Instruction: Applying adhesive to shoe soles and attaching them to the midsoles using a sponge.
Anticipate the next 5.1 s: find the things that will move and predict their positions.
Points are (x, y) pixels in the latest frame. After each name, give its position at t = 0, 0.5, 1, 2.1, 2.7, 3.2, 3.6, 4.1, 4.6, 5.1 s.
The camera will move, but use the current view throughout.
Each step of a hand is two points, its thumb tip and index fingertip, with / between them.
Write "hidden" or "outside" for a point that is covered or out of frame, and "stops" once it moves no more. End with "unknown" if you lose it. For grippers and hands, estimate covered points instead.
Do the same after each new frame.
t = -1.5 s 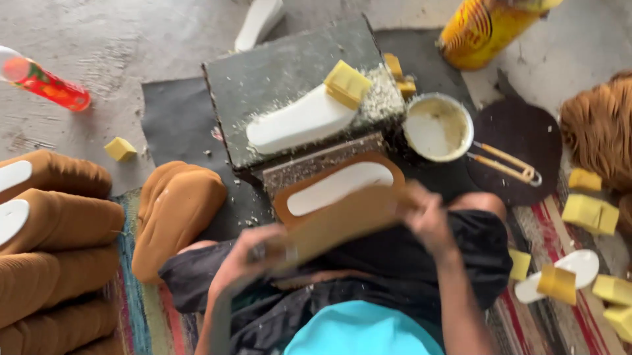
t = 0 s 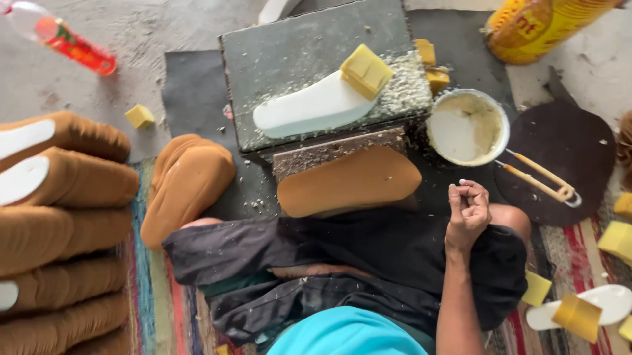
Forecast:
yellow glue sponge: (366, 71) (366, 71) (366, 71) (366, 71) (366, 71) (460, 118) (432, 81) (322, 62) (328, 79) (352, 101)
right hand: (454, 188)/(458, 191) (458, 186)/(461, 189) (455, 188)/(458, 191) (338, 281)/(330, 280) (376, 122)/(393, 114) (470, 125)/(473, 124) (427, 99)/(443, 76) (333, 88)/(321, 68) (332, 90)/(339, 72) (344, 133)/(331, 105)

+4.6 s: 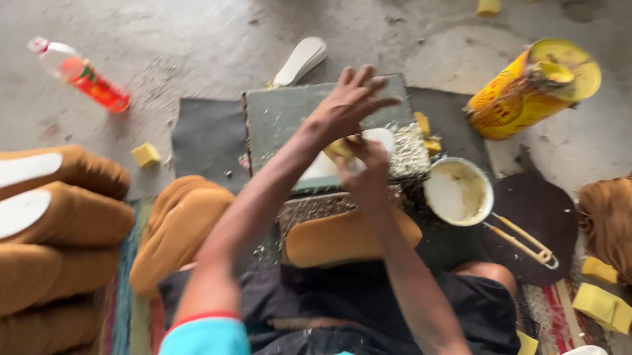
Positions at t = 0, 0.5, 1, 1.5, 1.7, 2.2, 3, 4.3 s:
yellow glue sponge: (339, 150) (362, 172) (426, 152) (374, 146) stops
white foam midsole: (322, 166) (322, 166) (330, 161) (289, 238) (302, 243) (327, 279) (347, 233) (356, 234)
left hand: (362, 131)/(388, 111) (287, 182)/(298, 160) (275, 185)/(276, 177) (212, 232)/(212, 221) (235, 262)/(232, 251) (275, 289)/(274, 281) (300, 239)/(283, 222) (233, 223)/(234, 220)
right hand: (339, 159)/(347, 145) (350, 198)/(343, 174) (423, 166)/(435, 147) (384, 215)/(370, 193) (391, 256)/(375, 242) (383, 254)/(386, 235) (392, 234)/(399, 227) (445, 252)/(437, 247)

